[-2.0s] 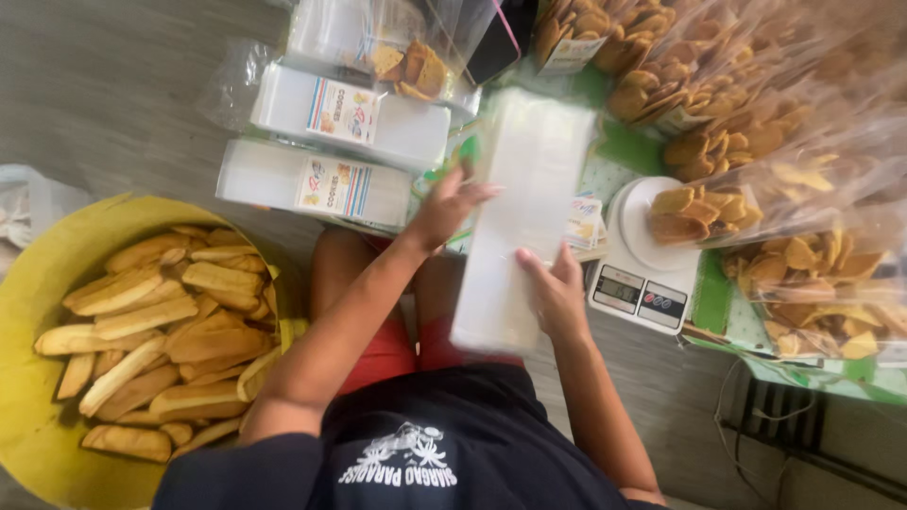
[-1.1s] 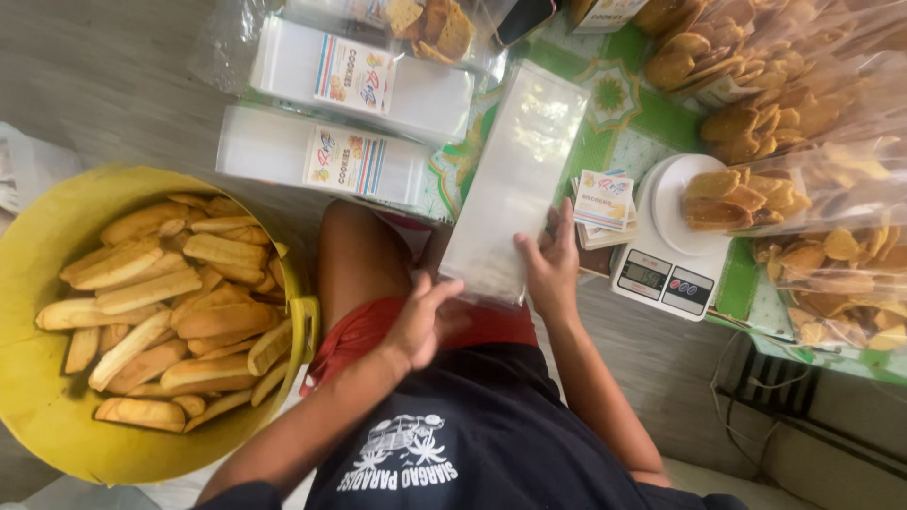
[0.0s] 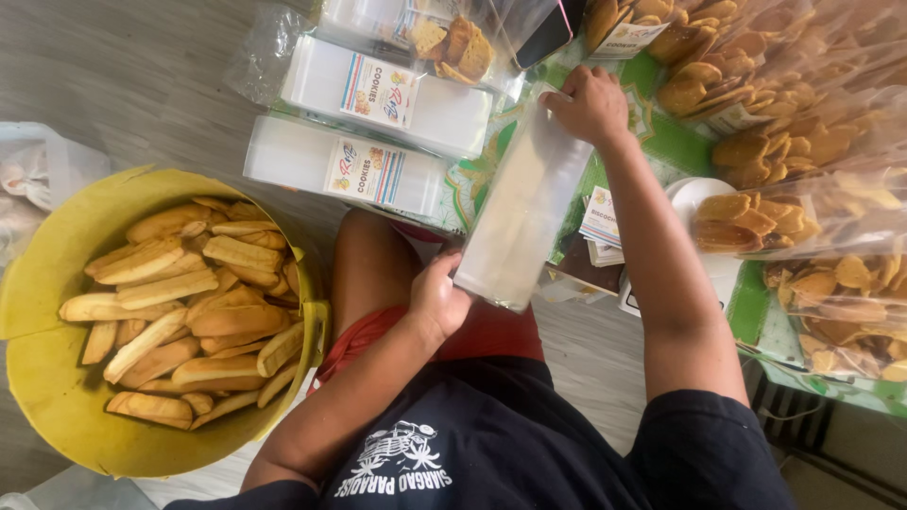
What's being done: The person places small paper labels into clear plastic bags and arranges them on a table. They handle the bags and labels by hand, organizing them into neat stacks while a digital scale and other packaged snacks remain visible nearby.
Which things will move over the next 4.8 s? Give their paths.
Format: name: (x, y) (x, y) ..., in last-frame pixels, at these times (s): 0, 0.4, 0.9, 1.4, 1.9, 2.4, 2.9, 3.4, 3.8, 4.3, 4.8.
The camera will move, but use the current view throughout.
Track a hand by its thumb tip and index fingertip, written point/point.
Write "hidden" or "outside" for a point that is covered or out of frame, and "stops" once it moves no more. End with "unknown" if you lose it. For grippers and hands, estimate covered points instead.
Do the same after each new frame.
stack of clear plastic bags: (526, 198) (527, 199) (535, 204) (526, 193) (564, 197) stops
biscocho sticker label: (602, 218) (602, 218) (602, 218) (602, 218) (626, 210) (608, 269) (493, 293) (491, 289) (520, 321) (537, 356) (578, 364)
clear plastic bin of yellow paper scraps: hidden hidden hidden hidden hidden hidden (620, 316) (631, 335) (642, 331) (634, 360) (651, 368)
left hand: (452, 251)/(460, 243) (459, 247)/(489, 247) (489, 265)/(470, 250) (481, 262)/(474, 255) (548, 285)/(561, 263) (609, 281)/(611, 256) (525, 288)/(522, 266) (526, 287)/(528, 273) (549, 303)/(552, 293) (564, 340)/(563, 336) (586, 346)/(593, 341)
right hand: (542, 99)/(567, 93) (533, 96)/(565, 95) (600, 94)/(615, 95) (614, 217)/(670, 189) (663, 211)/(699, 186) (667, 286)/(683, 281) (637, 358)/(661, 346) (669, 325)/(685, 322) (630, 365)/(629, 362) (568, 403)/(574, 401) (636, 349)/(654, 332)

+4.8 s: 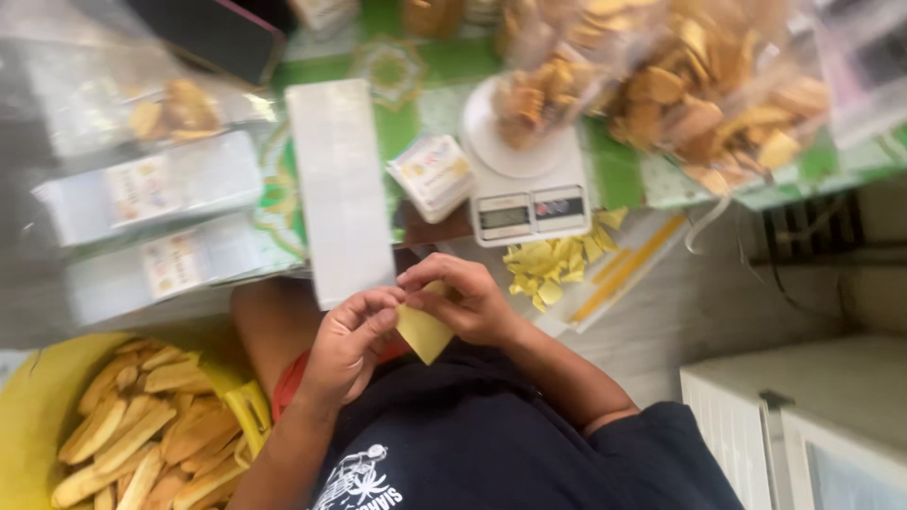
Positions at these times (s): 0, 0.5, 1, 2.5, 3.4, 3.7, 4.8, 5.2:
biscocho sticker label: (424, 326) (340, 254) (338, 267) (362, 269) (359, 269) (370, 270) (370, 273) (366, 276)
left hand: (389, 315)/(395, 306) (357, 288)/(347, 288) (353, 294)/(348, 289) (376, 299)/(376, 294) (371, 301)/(367, 297) stops
right hand: (410, 298)/(404, 278) (371, 285)/(366, 282) (362, 289)/(362, 281) (389, 287)/(385, 286) (387, 293)/(386, 288) (396, 299)/(395, 295) (401, 292)/(397, 290) (395, 299)/(390, 289)

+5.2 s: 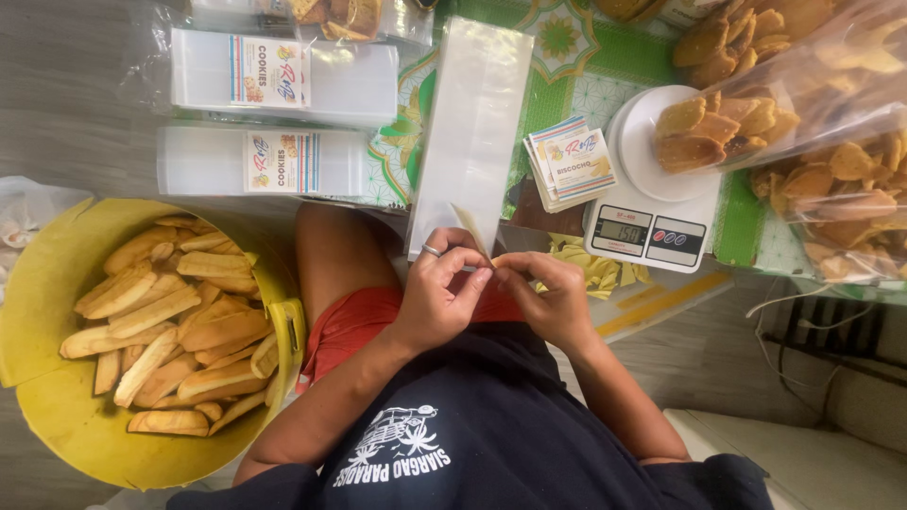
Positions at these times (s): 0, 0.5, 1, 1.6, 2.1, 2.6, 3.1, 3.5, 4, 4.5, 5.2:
biscocho sticker label: (472, 235) (480, 232) (494, 290) (466, 247) (474, 173) (471, 173) (482, 169) (470, 179) (473, 179) (460, 227) (235, 170)
yellow sticker backing paper: hidden (483, 232) (535, 290) hidden hidden hidden hidden hidden hidden hidden hidden
clear plastic bag: hidden hidden hidden hidden (480, 146) (480, 146) (480, 146) (480, 146) (486, 151) (470, 192) (224, 142)
left hand: (487, 271)/(484, 265) (487, 274)/(483, 265) (460, 288)/(464, 287) (455, 270)/(456, 266) (444, 181)/(436, 188) (445, 182)/(433, 186) (455, 184)/(458, 144) (451, 210)/(453, 156) (436, 224)/(429, 189) (438, 247)/(442, 212) (248, 213)/(185, 161)
right hand: (502, 270)/(500, 259) (502, 266)/(500, 262) (565, 290)/(556, 292) (485, 284)/(496, 272) (496, 189)/(501, 192) (491, 187)/(505, 191) (482, 195)/(495, 167) (470, 210)/(514, 165) (514, 207)/(528, 178) (503, 237)/(523, 207) (519, 242)/(501, 244)

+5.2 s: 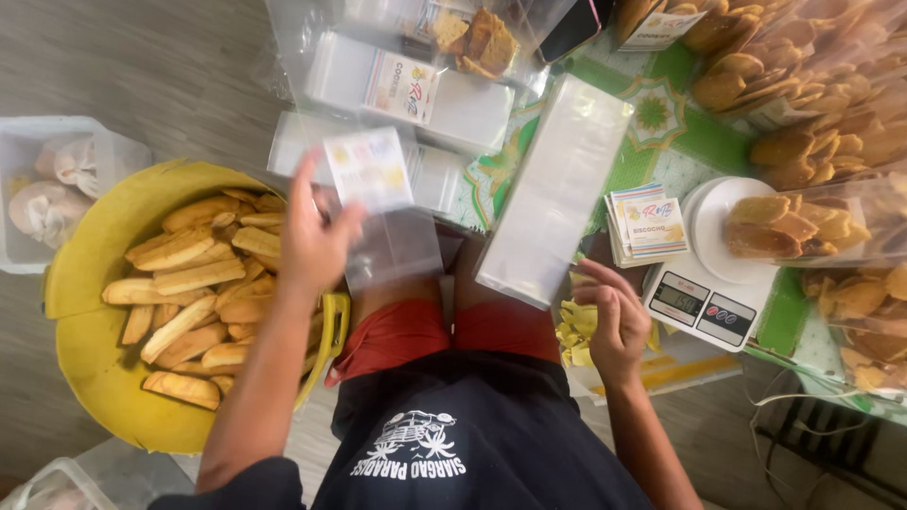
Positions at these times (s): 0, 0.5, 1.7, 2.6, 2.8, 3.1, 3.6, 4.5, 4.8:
biscocho sticker label: (368, 170) (372, 91) stops
clear plastic bag: (357, 142) (360, 78) stops
biscocho sticker label: (653, 225) (653, 225) (653, 225) (674, 219) (536, 288) (547, 331) (545, 279) (535, 275) (544, 283)
left hand: (360, 209)/(320, 151) (353, 137)/(308, 93) (341, 397)/(400, 358) (420, 333)/(422, 307) (515, 317)/(511, 284) (530, 311)/(538, 304) (537, 311)/(526, 308) (554, 319)/(552, 311) (563, 326)/(557, 315)
right hand: (603, 291)/(583, 289) (575, 381)/(591, 355) (597, 389)/(591, 389) (690, 217)/(708, 215) (534, 322)/(541, 315) (555, 302)/(569, 298) (567, 308)/(568, 299) (560, 316)/(565, 311) (573, 314)/(579, 314)

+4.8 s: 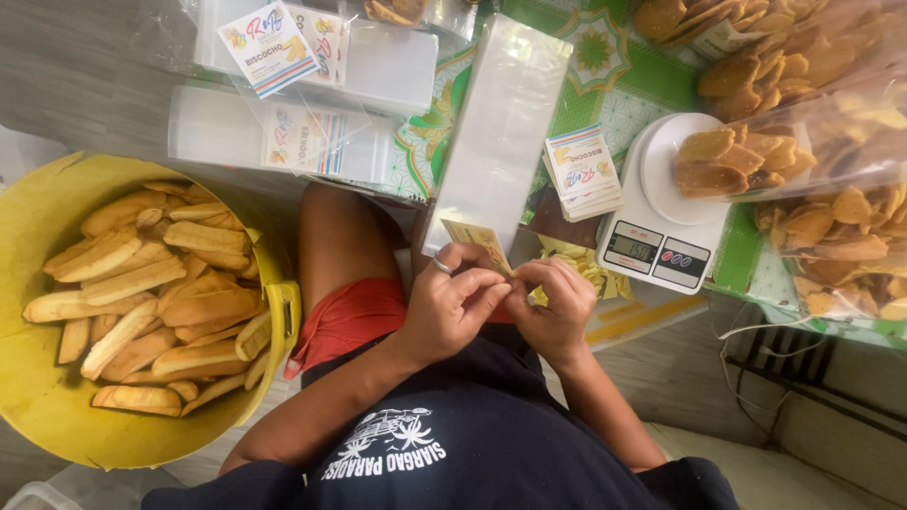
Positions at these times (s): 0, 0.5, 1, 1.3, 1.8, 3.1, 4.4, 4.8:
biscocho sticker label: (479, 245) (482, 240) (504, 262) (515, 260) (529, 267) (497, 197) (492, 177) (489, 173)
left hand: (504, 287)/(496, 277) (503, 284)/(501, 277) (507, 309)/(503, 308) (522, 307)/(519, 296) (518, 310)/(515, 305) (464, 200)/(456, 196) (466, 178)/(451, 175) (464, 181)/(452, 167)
right hand: (515, 273)/(520, 273) (517, 275)/(518, 274) (540, 292)/(537, 287) (546, 299)/(543, 296) (526, 306)/(527, 301) (519, 217)/(527, 223) (502, 190)/(516, 194) (498, 193)/(528, 191)

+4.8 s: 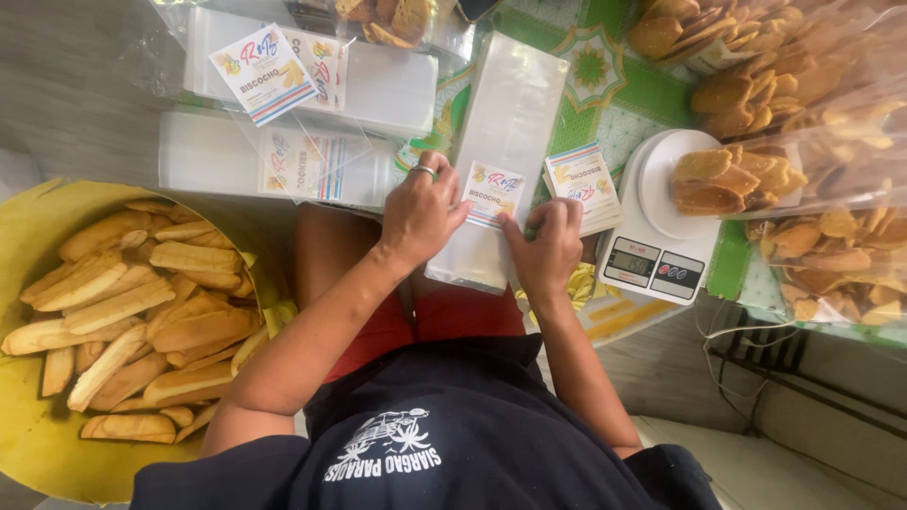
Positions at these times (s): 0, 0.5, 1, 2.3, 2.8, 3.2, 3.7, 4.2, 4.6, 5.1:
biscocho sticker label: (492, 194) (491, 201) (522, 198) (275, 77) stops
clear plastic bag: (497, 160) (497, 160) (531, 173) (256, 54) stops
biscocho sticker label: (582, 183) (582, 183) (582, 183) (585, 182) (518, 306) (526, 342) (509, 273) (510, 262) (499, 271) (517, 264)
left hand: (470, 207)/(457, 194) (468, 224)/(477, 178) (474, 247)/(453, 191) (430, 217)/(444, 197) (514, 299)/(512, 290) (488, 321)/(497, 319) (508, 302)/(502, 299) (518, 303)/(517, 296) stops
right hand: (504, 218)/(534, 217) (475, 240)/(519, 199) (541, 245)/(567, 212) (612, 162)/(625, 156) (519, 285)/(529, 273) (510, 322)/(514, 310) (519, 302)/(513, 297) (526, 297)/(525, 291) (534, 295)/(539, 296) (532, 291)/(532, 286)

